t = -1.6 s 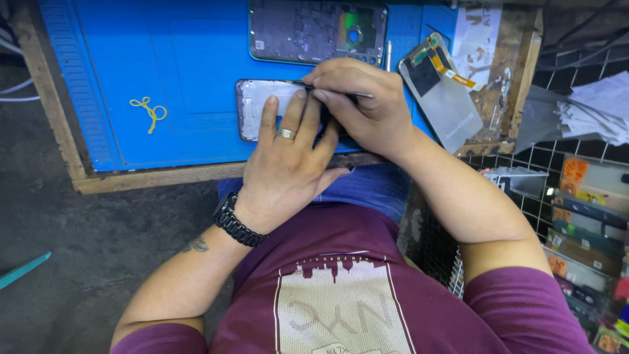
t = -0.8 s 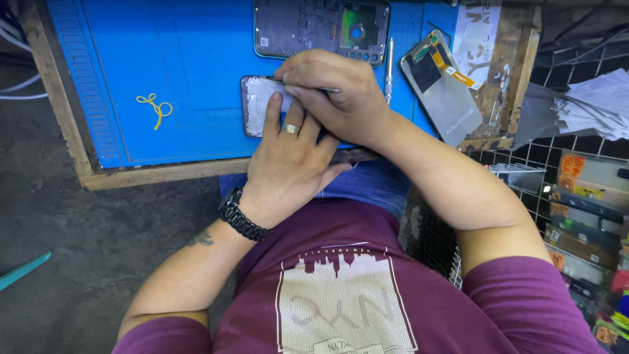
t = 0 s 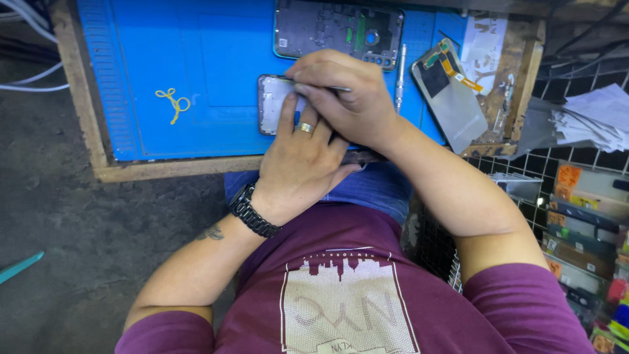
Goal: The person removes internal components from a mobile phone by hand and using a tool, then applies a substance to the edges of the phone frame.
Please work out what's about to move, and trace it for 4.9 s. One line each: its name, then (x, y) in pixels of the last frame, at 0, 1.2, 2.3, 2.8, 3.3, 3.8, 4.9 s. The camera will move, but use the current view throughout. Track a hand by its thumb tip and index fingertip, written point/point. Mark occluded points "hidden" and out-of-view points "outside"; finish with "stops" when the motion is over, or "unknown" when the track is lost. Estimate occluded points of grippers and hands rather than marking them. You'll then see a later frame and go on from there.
black tweezers: (314, 84) (313, 68) (351, 65) (373, 35) (423, 87) (417, 101) (413, 95)
left hand: (353, 169)/(342, 126) (354, 171)/(343, 126) (301, 116)/(297, 110) (285, 190)/(267, 193) (300, 188)/(291, 170) (359, 170)/(358, 113) (354, 171)/(357, 117)
right hand: (302, 85)/(299, 79) (302, 74)/(300, 68) (339, 69)/(339, 62) (378, 35)/(364, 26) (401, 87)/(405, 77) (402, 94)/(406, 89) (395, 89)/(404, 83)

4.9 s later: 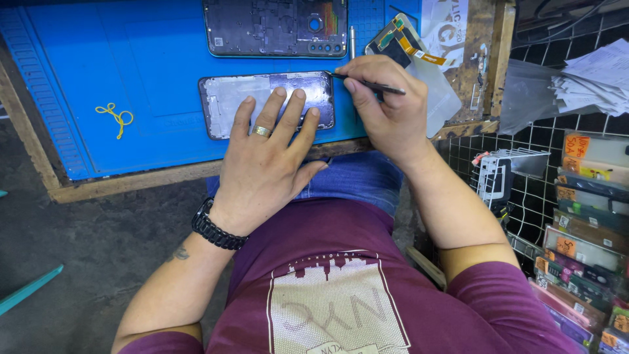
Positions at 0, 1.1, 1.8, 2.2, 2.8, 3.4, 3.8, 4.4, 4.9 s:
black tweezers: (367, 84) (370, 74) (307, 78) (310, 78) (311, 77) (264, 80) (241, 79) (236, 73) (235, 79)
left hand: (320, 169)/(314, 113) (317, 167)/(312, 112) (319, 170)/(311, 114) (319, 170)/(312, 114) (318, 172)/(310, 116) (315, 172)/(306, 132) stops
right hand: (348, 80)/(354, 73) (347, 76)/(351, 73) (296, 81)/(297, 76) (296, 81)/(296, 74) (295, 80)/(295, 73) (250, 83)/(247, 76) (228, 84)/(226, 77) (219, 84)/(218, 75) (223, 90)/(219, 82)

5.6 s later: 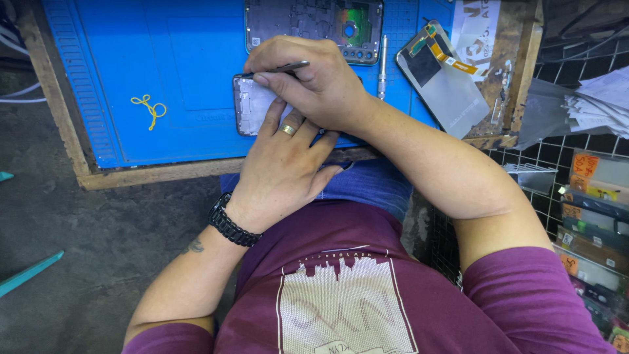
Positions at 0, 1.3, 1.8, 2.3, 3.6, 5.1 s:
black tweezers: (275, 70) (273, 86) (272, 80) (271, 82) (272, 76) (384, 82)
left hand: (336, 173)/(334, 133) (335, 174)/(333, 138) (335, 173)/(333, 132) (334, 174)/(331, 137) (335, 173)/(332, 136) (336, 173)/(337, 120)
right hand: (260, 76)/(257, 68) (259, 97)/(255, 88) (260, 86)/(255, 79) (257, 91)/(254, 85) (256, 83)/(255, 77) (366, 88)/(370, 73)

